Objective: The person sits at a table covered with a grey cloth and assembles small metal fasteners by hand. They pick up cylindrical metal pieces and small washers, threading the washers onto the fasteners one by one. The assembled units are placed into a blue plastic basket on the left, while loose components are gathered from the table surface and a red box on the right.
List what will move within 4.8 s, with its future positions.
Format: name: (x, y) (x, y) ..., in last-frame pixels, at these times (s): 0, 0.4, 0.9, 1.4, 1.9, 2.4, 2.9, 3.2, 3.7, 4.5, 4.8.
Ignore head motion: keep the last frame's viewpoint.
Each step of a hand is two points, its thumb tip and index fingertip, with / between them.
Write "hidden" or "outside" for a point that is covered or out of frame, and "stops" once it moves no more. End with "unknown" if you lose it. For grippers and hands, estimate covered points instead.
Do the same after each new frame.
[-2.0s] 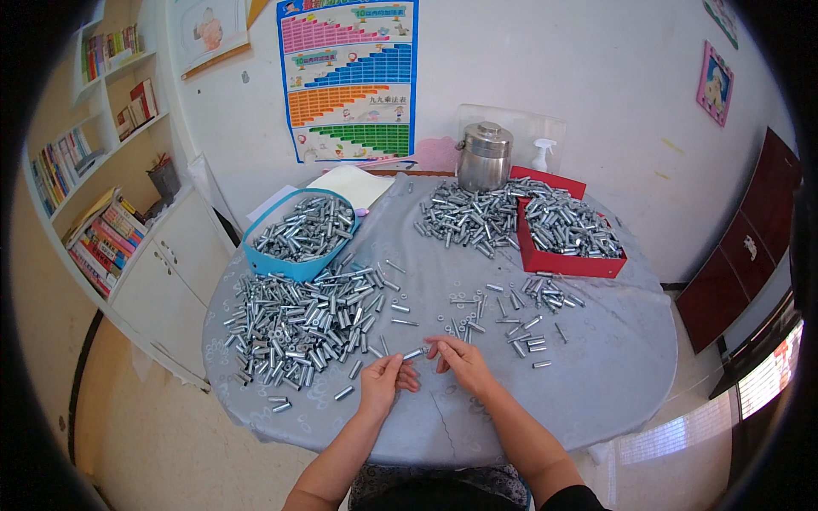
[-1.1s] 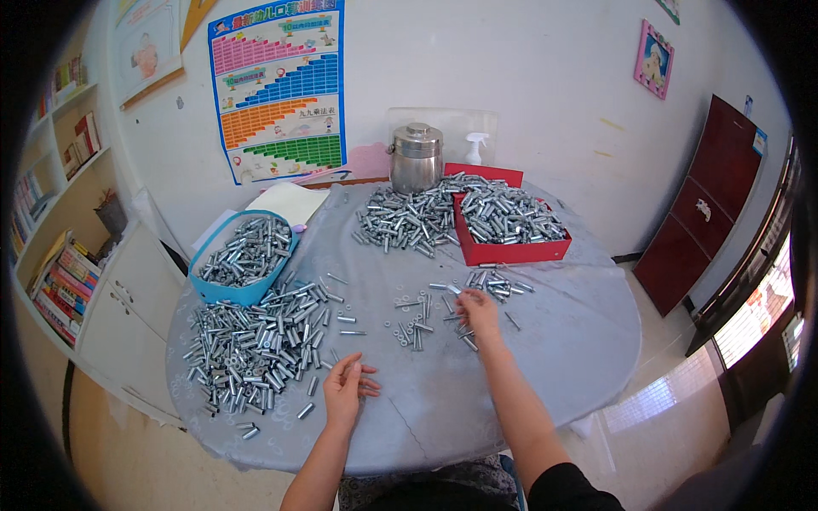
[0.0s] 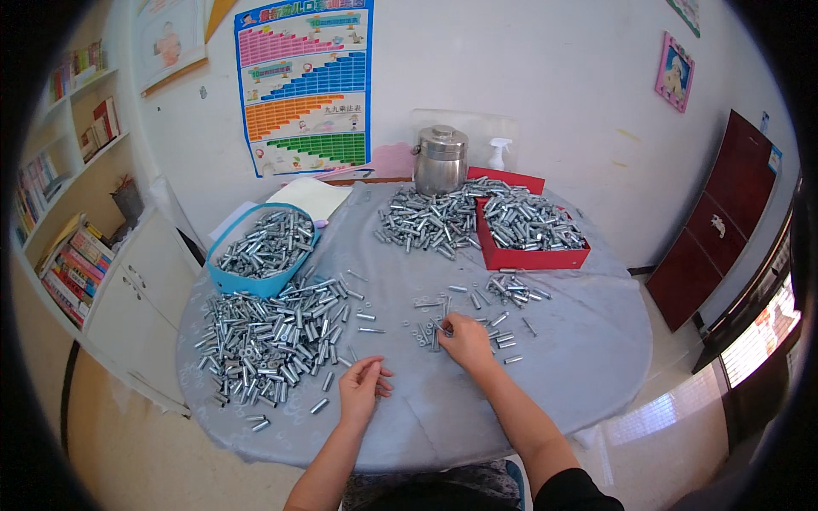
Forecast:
thin silver bolt: (442, 328) (387, 360) (398, 358) (389, 370) (382, 364) (379, 361) (377, 363) (386, 363) (346, 361) hidden hidden
silver cylindrical sleeve: hidden hidden hidden hidden hidden (428, 324) (386, 362) (392, 360) (380, 353) hidden hidden
left hand: (377, 365)/(383, 359) (387, 369)/(387, 359) (390, 372)/(385, 363) (392, 376)/(388, 368) (390, 371)/(383, 364) (371, 364)/(367, 355) (369, 362)/(372, 360) (376, 364)/(381, 362) (330, 369)/(335, 364) (230, 396)/(232, 395) (234, 395)/(235, 393)
right hand: (439, 332)/(446, 326) (394, 364)/(394, 361) (410, 357)/(408, 351) (406, 357)/(403, 345) (455, 311)/(459, 304) (428, 329)/(427, 324) (400, 363)/(395, 355) (400, 358)/(394, 351) (382, 353)/(375, 346) (279, 357)/(268, 354) (299, 346)/(296, 340)

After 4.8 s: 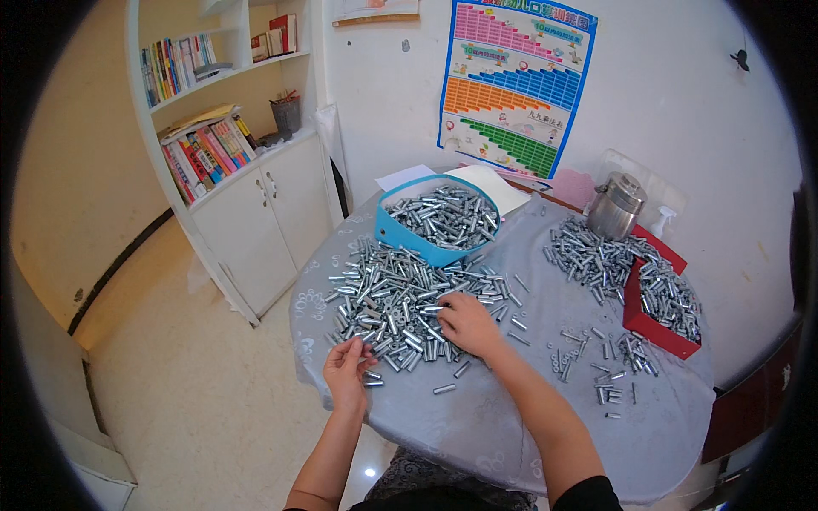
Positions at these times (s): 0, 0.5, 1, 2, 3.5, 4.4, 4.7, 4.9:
heap of loose metal sleeves and bolts: (435, 304) (444, 308) (445, 304) (471, 306) (498, 303) (500, 287) (510, 284) (509, 286)
left hand: (356, 342)/(357, 341) (365, 342)/(365, 339) (356, 335)/(355, 332) (327, 322)/(324, 319) (360, 323)/(358, 321) stops
right hand: (444, 324)/(444, 317) (457, 327)/(460, 314) (397, 345)/(390, 328) (501, 320)/(501, 295) (526, 298)/(522, 277) (524, 292)/(523, 272) (473, 310)/(468, 287) (454, 314)/(452, 298)

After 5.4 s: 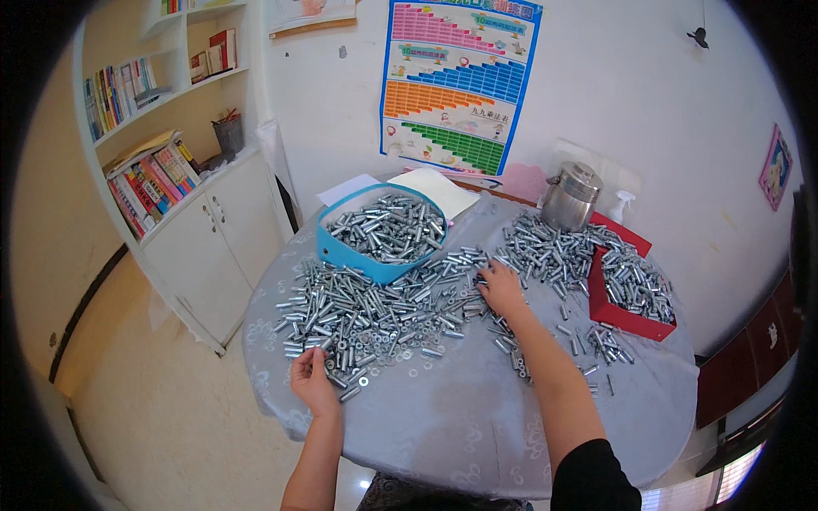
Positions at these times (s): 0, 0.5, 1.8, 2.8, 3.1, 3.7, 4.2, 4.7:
heap of loose metal sleeves and bolts: (458, 287) (461, 291) (454, 295) (468, 291) (478, 289) (491, 288) (499, 285) (500, 286)
right hand: (479, 286)/(480, 272) (340, 324)/(329, 296) (482, 285)/(481, 272) (484, 282)/(486, 272) (495, 286)/(499, 269) (523, 293)/(525, 284) (444, 315)/(446, 307) (455, 302)/(442, 290)

